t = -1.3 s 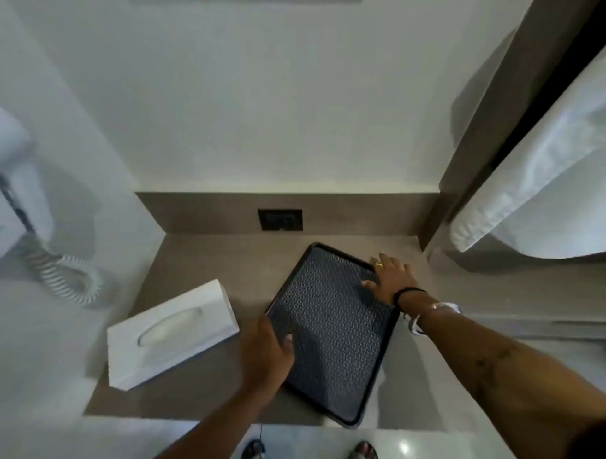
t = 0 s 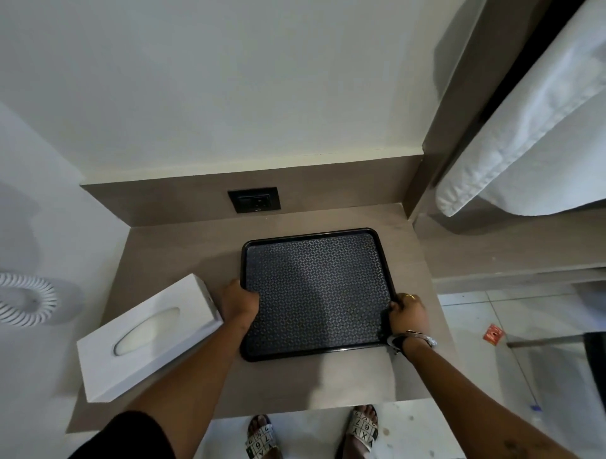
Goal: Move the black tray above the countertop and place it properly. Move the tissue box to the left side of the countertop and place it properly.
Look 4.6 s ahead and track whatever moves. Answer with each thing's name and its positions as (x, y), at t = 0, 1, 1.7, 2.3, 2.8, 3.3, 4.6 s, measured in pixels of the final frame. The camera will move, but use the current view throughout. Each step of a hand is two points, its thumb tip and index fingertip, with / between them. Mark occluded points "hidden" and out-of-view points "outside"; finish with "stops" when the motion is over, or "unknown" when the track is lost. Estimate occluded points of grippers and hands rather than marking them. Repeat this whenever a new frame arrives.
black rectangular tray: (317, 294) (319, 285) (316, 257) stops
white tissue box: (149, 335) (149, 335) (149, 335) (149, 335) (153, 332) (148, 299) (125, 264)
left hand: (249, 293)/(252, 299) (312, 373)/(290, 335) (309, 331)/(287, 295) (244, 324)/(216, 279) (162, 375)/(150, 296) (170, 323)/(132, 275) (166, 294)/(130, 275)
right hand: (398, 307)/(394, 305) (330, 366)/(349, 326) (327, 322)/(344, 290) (268, 378)/(265, 336) (225, 389)/(234, 343) (226, 385)/(233, 339) (232, 379)/(235, 338)

